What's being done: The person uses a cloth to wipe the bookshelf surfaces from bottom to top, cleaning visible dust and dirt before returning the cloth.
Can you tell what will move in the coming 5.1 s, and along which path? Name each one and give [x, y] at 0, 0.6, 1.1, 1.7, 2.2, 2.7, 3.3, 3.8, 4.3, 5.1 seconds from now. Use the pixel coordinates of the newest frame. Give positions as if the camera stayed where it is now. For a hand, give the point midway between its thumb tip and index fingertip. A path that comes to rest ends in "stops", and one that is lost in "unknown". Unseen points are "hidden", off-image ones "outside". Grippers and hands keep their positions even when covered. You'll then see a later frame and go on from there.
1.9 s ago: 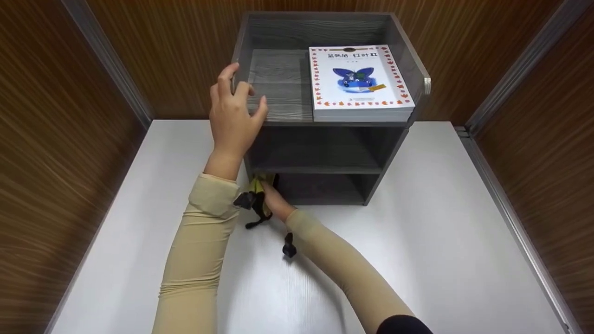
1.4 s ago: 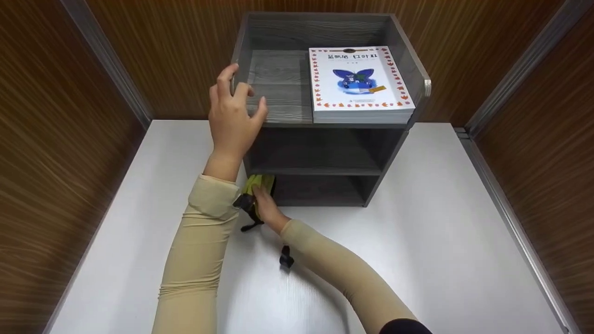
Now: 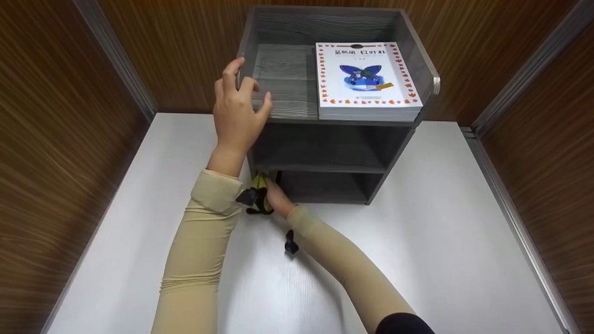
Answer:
yellow-green cloth with black trim: [261, 189] [260, 189] [261, 192] [287, 196] [312, 190] [314, 194] [314, 194] [314, 194] [312, 189] [317, 189]
left hand: [268, 90] [268, 90] [268, 90] [267, 90] [268, 91] [267, 91] [266, 90] [268, 91] [350, 198] [340, 192]
right hand: [266, 178] [265, 172] [264, 175] [288, 186] [305, 196] [335, 168] [412, 73] [418, 71] stops

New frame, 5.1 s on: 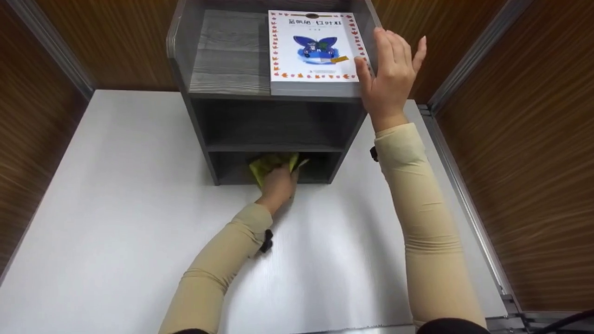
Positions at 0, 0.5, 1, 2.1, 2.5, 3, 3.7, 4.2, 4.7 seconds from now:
yellow-green cloth with black trim: [277, 169] [328, 170] [326, 168] [326, 172] [328, 167] [327, 169] [325, 166] [327, 173] [326, 166]
left hand: [301, 171] [337, 152] [347, 155] [354, 173] [355, 172] [352, 170] [351, 173] [350, 188] [351, 168]

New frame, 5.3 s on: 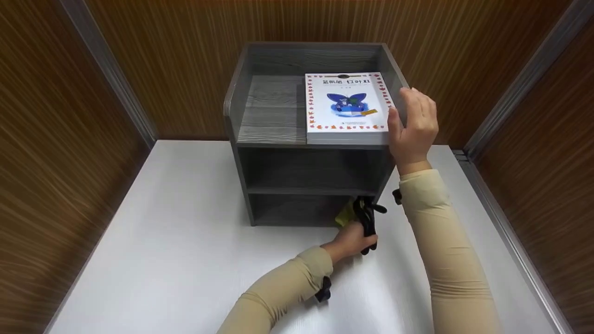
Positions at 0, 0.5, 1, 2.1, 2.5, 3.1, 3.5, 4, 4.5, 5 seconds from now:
yellow-green cloth with black trim: [359, 217] [357, 209] [360, 217] [360, 217] [357, 212] [359, 224] [345, 217] [289, 182] [279, 174] [281, 174]
left hand: [379, 235] [384, 217] [387, 220] [385, 233] [386, 214] [365, 226] [345, 213] [312, 198] [299, 167] [306, 161]

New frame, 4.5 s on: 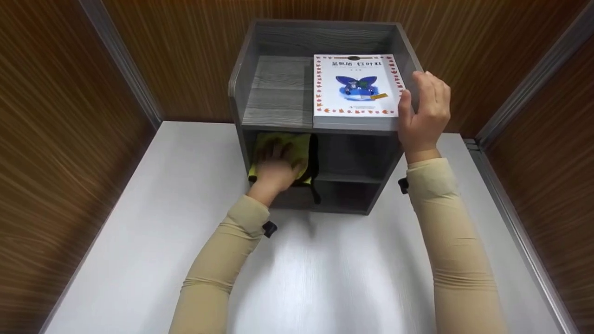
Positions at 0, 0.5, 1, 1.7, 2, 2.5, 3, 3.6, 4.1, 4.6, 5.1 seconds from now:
yellow-green cloth with black trim: [284, 159] [286, 158] [313, 158] [347, 159] [332, 157] [283, 155] [286, 156] [319, 158] [346, 159] [321, 162] [294, 169]
left hand: [304, 151] [312, 146] [339, 149] [371, 154] [358, 152] [308, 146] [310, 145] unknown

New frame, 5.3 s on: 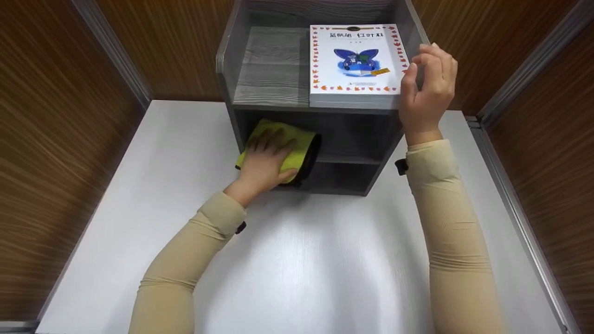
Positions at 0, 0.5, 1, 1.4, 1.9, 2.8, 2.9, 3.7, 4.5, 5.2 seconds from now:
yellow-green cloth with black trim: [280, 151] [285, 149] [326, 142] [346, 141] [311, 132] [284, 132] [286, 132] [334, 132] [331, 136] [279, 137]
left hand: [302, 153] [311, 143] [355, 134] [373, 131] [340, 120] [310, 116] [312, 116] [361, 118] [357, 127] [304, 125]

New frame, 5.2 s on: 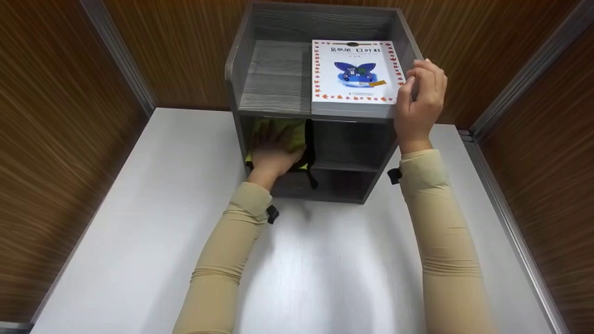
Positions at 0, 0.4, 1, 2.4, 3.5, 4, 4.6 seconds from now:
yellow-green cloth with black trim: [280, 144] [280, 144] [280, 144] [281, 149] [281, 149] [292, 144] [345, 149]
left hand: [305, 133] [303, 132] [302, 133] [301, 139] [304, 139] [315, 134] [370, 139]

